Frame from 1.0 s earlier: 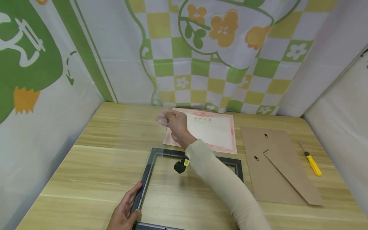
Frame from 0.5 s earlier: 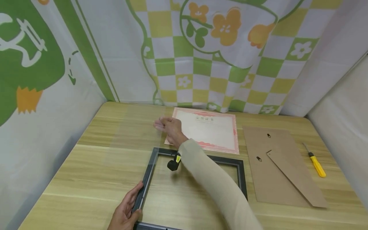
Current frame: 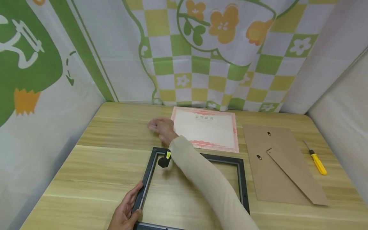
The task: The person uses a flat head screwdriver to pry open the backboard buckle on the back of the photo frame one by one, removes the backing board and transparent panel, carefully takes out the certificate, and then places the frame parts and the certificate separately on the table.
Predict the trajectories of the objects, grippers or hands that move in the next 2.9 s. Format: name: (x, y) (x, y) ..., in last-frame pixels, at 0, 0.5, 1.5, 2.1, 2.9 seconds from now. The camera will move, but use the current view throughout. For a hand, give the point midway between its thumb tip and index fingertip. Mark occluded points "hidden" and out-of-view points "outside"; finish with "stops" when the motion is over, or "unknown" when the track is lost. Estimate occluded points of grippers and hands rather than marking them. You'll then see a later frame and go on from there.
right hand: (150, 120) (150, 127) (154, 130) (154, 128) unknown

